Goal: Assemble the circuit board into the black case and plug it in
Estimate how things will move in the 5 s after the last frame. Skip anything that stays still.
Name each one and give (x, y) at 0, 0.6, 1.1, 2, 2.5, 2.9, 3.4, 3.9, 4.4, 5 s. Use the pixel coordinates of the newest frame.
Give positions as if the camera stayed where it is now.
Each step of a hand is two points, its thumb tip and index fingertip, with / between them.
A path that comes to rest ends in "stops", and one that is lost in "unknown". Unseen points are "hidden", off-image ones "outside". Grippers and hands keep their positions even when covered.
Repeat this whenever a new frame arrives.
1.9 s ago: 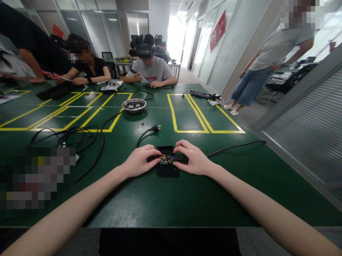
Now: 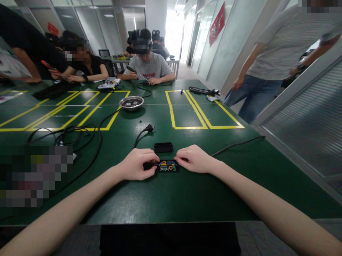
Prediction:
black plastic case lid: (164, 147) (164, 147) (164, 147) (164, 148) (166, 150) (166, 153) (167, 154) (166, 160) stops
left hand: (154, 166)/(158, 166) (158, 171)/(153, 169) (160, 169)/(155, 167) (155, 152)/(158, 148) (157, 154)/(157, 148) (155, 157)/(160, 150) (155, 158)/(159, 154) (158, 173)/(161, 159) (159, 167)/(160, 159) (157, 164)/(156, 160)
right hand: (176, 159)/(184, 165) (173, 157)/(181, 164) (172, 155)/(178, 160) (172, 154)/(177, 159) (173, 152)/(173, 152) (173, 155)/(171, 152) (173, 158)/(170, 154) (173, 169)/(172, 160) (176, 169)/(167, 159) (175, 162)/(163, 155)

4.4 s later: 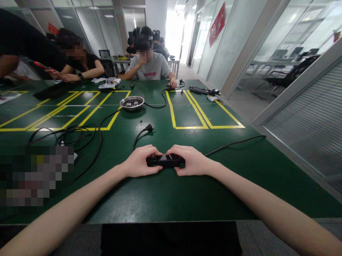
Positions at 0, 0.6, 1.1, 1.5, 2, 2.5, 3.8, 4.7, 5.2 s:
green circuit board with black power cord: (168, 163) (167, 161) (168, 161) (167, 161) (168, 162) (167, 162) (225, 118) (224, 123) (224, 125)
black plastic case base: (168, 165) (167, 164) (168, 163) (167, 163) (168, 164) (167, 164) (224, 119) (224, 125) (224, 128)
black plastic case lid: (168, 159) (167, 159) (168, 158) (167, 159) (168, 160) (167, 159) (226, 115) (225, 121) (231, 123)
left hand: (160, 167)/(160, 159) (158, 164)/(157, 160) (162, 164)/(160, 161) (165, 167)/(162, 161) (167, 168)/(164, 162) (167, 167)/(160, 165) (162, 161)/(168, 150) (160, 163)/(167, 154) (161, 163)/(167, 155)
right hand: (177, 169)/(168, 159) (175, 162)/(163, 155) (173, 163)/(164, 156) (168, 166)/(164, 158) (166, 169)/(168, 161) (169, 163)/(164, 154) (219, 119)/(225, 114) (221, 123)/(228, 120) (227, 123)/(234, 118)

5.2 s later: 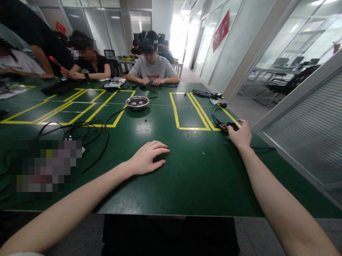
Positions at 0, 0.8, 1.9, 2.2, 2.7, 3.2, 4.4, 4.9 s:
green circuit board with black power cord: (226, 128) (226, 128) (171, 157) (170, 158) (168, 155) (169, 155) (168, 154) (171, 159)
black plastic case base: (226, 131) (225, 131) (171, 170) (171, 171) (173, 170) (170, 167) stops
black plastic case lid: (233, 126) (230, 126) (169, 147) (168, 147) (166, 145) stops
left hand: (164, 161)/(170, 154) (165, 162)/(170, 157) (166, 161)/(164, 158) (164, 161)/(163, 157) (163, 157)/(162, 154) (163, 157)/(161, 154) (160, 156)/(161, 154) (155, 159)/(158, 159)
right hand: (229, 126)/(236, 122) (219, 130)/(224, 128) (173, 170)/(167, 148) (172, 169)/(167, 147) (172, 172)/(165, 148) (171, 163)/(167, 150) (175, 156)/(173, 148) (184, 158)/(182, 159)

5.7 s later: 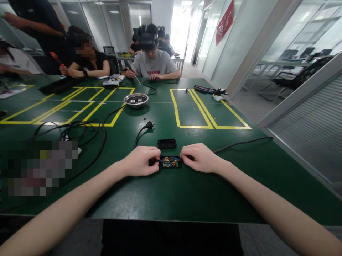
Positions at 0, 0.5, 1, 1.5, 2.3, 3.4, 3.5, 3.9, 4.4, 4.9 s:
black plastic case lid: (167, 143) (167, 143) (167, 143) (167, 143) (167, 143) (169, 147) (168, 147) (168, 148) (168, 149) (169, 154)
left hand: (156, 164)/(154, 165) (159, 162)/(158, 165) (164, 169)/(157, 166) (164, 166)/(156, 165) (161, 153)/(157, 152) (159, 152)/(156, 154) (159, 152)/(156, 155) (160, 153)/(155, 150) (160, 154)/(159, 149) (163, 167)/(161, 153)
right hand: (183, 158)/(184, 163) (184, 159)/(185, 163) (183, 158)/(184, 162) (181, 159)/(184, 162) (177, 152)/(180, 156) (178, 151)/(175, 144) (178, 151)/(175, 144) (179, 151)/(176, 145) (178, 151)/(176, 146) (179, 151)/(177, 154)

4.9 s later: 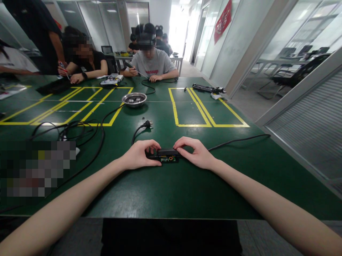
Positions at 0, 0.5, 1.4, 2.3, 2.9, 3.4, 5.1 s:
left hand: (162, 165)/(160, 151) (160, 163)/(159, 155) (164, 162)/(168, 154) (170, 165)/(167, 157) (169, 165)/(165, 154) (168, 162)/(164, 157) (164, 157)/(168, 149)
right hand: (177, 149)/(176, 152) (176, 165)/(167, 154) (171, 164)/(168, 155) (171, 164)/(171, 155) (173, 162)/(168, 152) (171, 162)/(171, 155) unknown

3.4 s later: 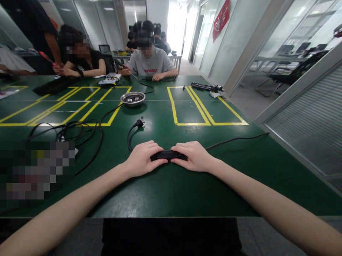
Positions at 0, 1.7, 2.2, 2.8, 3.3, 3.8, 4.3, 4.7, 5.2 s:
green circuit board with black power cord: (168, 156) hidden (228, 121) (227, 123) (233, 120) (226, 123) (172, 162) (171, 161) (169, 157)
black plastic case base: (168, 157) hidden (228, 122) (227, 126) (232, 123) (225, 127) (174, 173) stops
black plastic case lid: (168, 153) hidden (228, 119) (233, 119) (237, 118) (229, 121) (169, 155) (167, 152) (164, 145)
left hand: (167, 161)/(163, 156) (163, 156)/(167, 148) (162, 156)/(167, 150) (162, 157)/(167, 151) (162, 158)/(166, 153) (163, 159)/(167, 155) (166, 169)/(165, 159) (163, 161)/(162, 163) (161, 158)/(159, 159)

